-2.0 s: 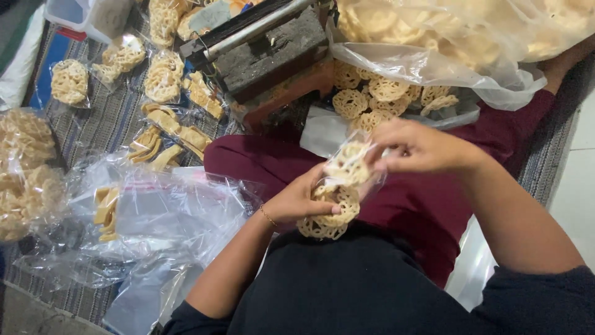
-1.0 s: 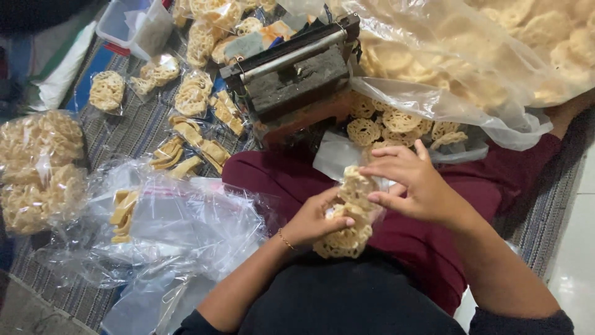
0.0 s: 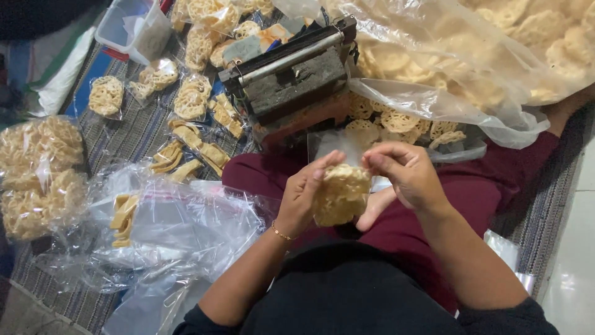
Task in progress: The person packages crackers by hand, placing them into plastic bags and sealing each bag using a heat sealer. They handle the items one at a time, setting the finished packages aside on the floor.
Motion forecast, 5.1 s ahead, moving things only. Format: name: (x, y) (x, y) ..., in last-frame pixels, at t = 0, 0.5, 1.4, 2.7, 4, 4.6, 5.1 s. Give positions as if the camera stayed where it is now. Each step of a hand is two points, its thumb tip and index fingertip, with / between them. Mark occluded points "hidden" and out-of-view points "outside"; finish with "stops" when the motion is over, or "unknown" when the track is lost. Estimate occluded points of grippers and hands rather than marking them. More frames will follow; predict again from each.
clear plastic cracker bag: (340, 191) (342, 162) (330, 134) (315, 186) (145, 131) stops
left hand: (322, 169)/(338, 153) (310, 160)/(311, 167) (296, 100)/(297, 104) (280, 152)/(286, 153) (339, 151)/(342, 145) (340, 161)/(340, 150) (335, 175)/(331, 151)
right hand: (374, 157)/(369, 154) (374, 161)/(378, 165) (355, 87)/(352, 84) (333, 145)/(331, 146) (374, 162)/(374, 153) (395, 163)/(401, 156) (395, 153)/(407, 146)

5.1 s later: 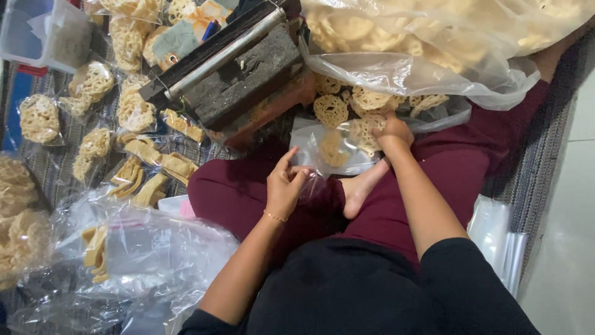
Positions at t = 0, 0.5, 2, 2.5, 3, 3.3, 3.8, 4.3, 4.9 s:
clear plastic cracker bag: (311, 184) (281, 189) (283, 201) (284, 202) (286, 203) (284, 195) (288, 206) (279, 210) (287, 234)
round lattice cracker: hidden hidden (326, 111) (329, 109) (334, 112) (307, 146) (286, 193) (277, 199) (282, 249)
left hand: (306, 173)/(298, 147) (275, 180)/(278, 171) (257, 202)/(270, 191) (259, 200)/(271, 193) (261, 201)/(271, 192) (270, 194)/(273, 181) (286, 199)/(286, 184) (274, 209)/(280, 181) (271, 258)/(280, 234)
right hand: (372, 129)/(384, 117) (375, 131)/(390, 117) (335, 111)/(337, 115) (334, 106)/(338, 106) (343, 113)/(346, 111) (325, 150)/(318, 136) (299, 196)/(296, 188) (288, 216)/(294, 208) (328, 130)/(321, 110)

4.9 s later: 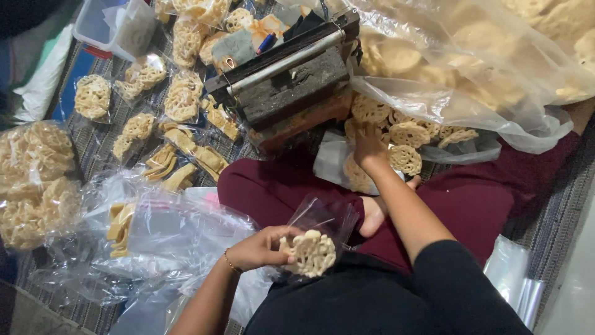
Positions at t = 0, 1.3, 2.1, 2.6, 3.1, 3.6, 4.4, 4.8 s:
clear plastic cracker bag: (316, 240) (338, 234) (325, 235) (309, 215) (301, 222) (308, 228) (299, 221) (293, 206)
round lattice cracker: (310, 253) (338, 235) hidden hidden hidden hidden hidden hidden
round lattice cracker: hidden (389, 218) (328, 212) hidden hidden hidden hidden hidden
left hand: (298, 260)/(309, 239) (322, 242)/(333, 207) (325, 223)/(323, 199) (313, 235)/(307, 195) (287, 228)/(296, 201) (294, 225)/(301, 199) (298, 233)/(290, 198) (290, 206)/(279, 178)
right hand: (360, 150)/(355, 130) (396, 199)/(378, 199) (332, 228)/(333, 215) (318, 193)/(317, 190) (379, 177)/(390, 162) (373, 177)/(380, 162) (396, 144)/(407, 143) (358, 143)/(359, 127)

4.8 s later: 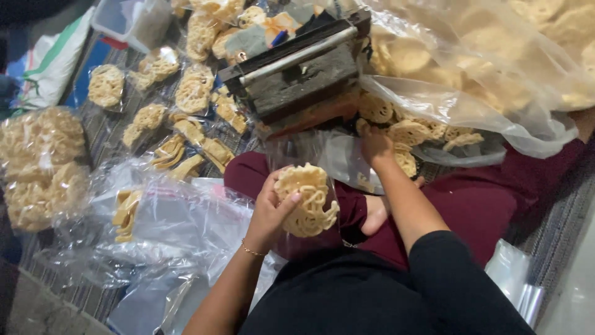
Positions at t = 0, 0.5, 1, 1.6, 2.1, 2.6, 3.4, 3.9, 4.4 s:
clear plastic cracker bag: (302, 194) (337, 192) (340, 211) (346, 250) (344, 201) (347, 181) (341, 147) (323, 112) (321, 117)
round lattice cracker: (368, 130) (360, 171) (342, 190) hidden hidden hidden hidden hidden hidden
left hand: (299, 193)/(289, 166) (347, 212)/(340, 166) (337, 208)/(338, 185) (347, 219)/(362, 207) (340, 226)/(330, 165) (315, 183)/(326, 175) (303, 143)/(305, 141) (276, 75)/(275, 86) (275, 82)/(274, 85)
right hand: (366, 141)/(367, 126) (382, 170)/(363, 160) (358, 196)/(353, 180) (365, 221)/(361, 227) (420, 176)/(434, 140) (390, 182)/(388, 188) (360, 136)/(359, 136) (331, 52)/(333, 56) (332, 58)/(333, 59)

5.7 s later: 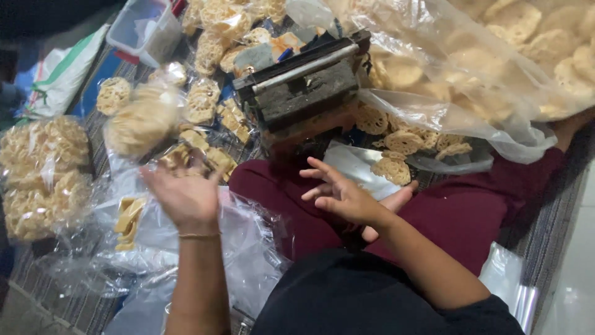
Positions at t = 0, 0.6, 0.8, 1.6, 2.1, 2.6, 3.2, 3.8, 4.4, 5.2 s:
clear plastic cracker bag: (141, 124) (134, 105) stops
clear plastic cracker bag: hidden hidden hidden (336, 180) (332, 189) (340, 194) (351, 196) (349, 194) (334, 194) (354, 215)
round lattice cracker: hidden (390, 168) (390, 168) (377, 172) (393, 184) (355, 178) (361, 186) (355, 187) (345, 192) (358, 210)
irregular lattice cracker: hidden hidden hidden hidden (394, 164) (365, 157) (369, 169) (363, 175) (350, 167) (331, 155)
left hand: (136, 168)/(161, 154) (344, 176)/(345, 159) (343, 179)/(342, 162) (328, 185)/(320, 169) (330, 196)/(343, 166) (330, 181)/(341, 171) (348, 192)/(359, 179) (342, 195)/(351, 177) (341, 207)/(344, 172) (354, 197)/(347, 203)
right hand: (316, 203)/(310, 159) (401, 162)/(413, 153) (411, 151)/(425, 136) (384, 175)/(386, 166) (408, 184)/(405, 176) (366, 183)/(376, 174) (370, 184)/(379, 183) (364, 195)/(376, 188) (352, 196)/(357, 185) (347, 180)/(342, 168)

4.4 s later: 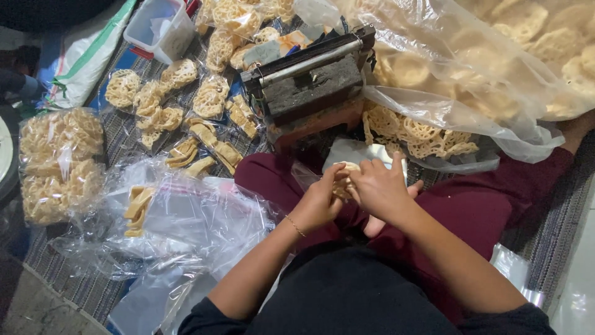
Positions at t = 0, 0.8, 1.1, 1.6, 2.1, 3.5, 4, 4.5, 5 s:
clear plastic cracker bag: (335, 186) (353, 205) (346, 187) (352, 201) (373, 218) (340, 220) (330, 206) (342, 191) (360, 207)
round lattice cracker: (346, 184) (356, 200) (344, 174) (354, 194) (375, 211) hidden hidden hidden hidden
irregular lattice cracker: (350, 158) (332, 146) (375, 121) (392, 137) (449, 91) (343, 212) hidden hidden hidden
round lattice cracker: hidden hidden hidden hidden hidden hidden hidden (401, 136) (409, 151)
left hand: (341, 197)/(345, 164) (353, 187)/(346, 193) (331, 157)/(333, 141) (339, 163)/(350, 155) (364, 221)/(374, 184) (345, 207)/(345, 210) (331, 211)/(332, 197) (338, 184)/(341, 178) (363, 212)/(364, 175)
right hand: (352, 189)/(358, 178) (346, 170)/(342, 158) (356, 179)/(371, 138) (369, 166)/(382, 151) (420, 127)/(436, 107) (356, 196)/(356, 195) (417, 147)/(432, 126) (410, 154)/(419, 128) (427, 147)/(436, 129)

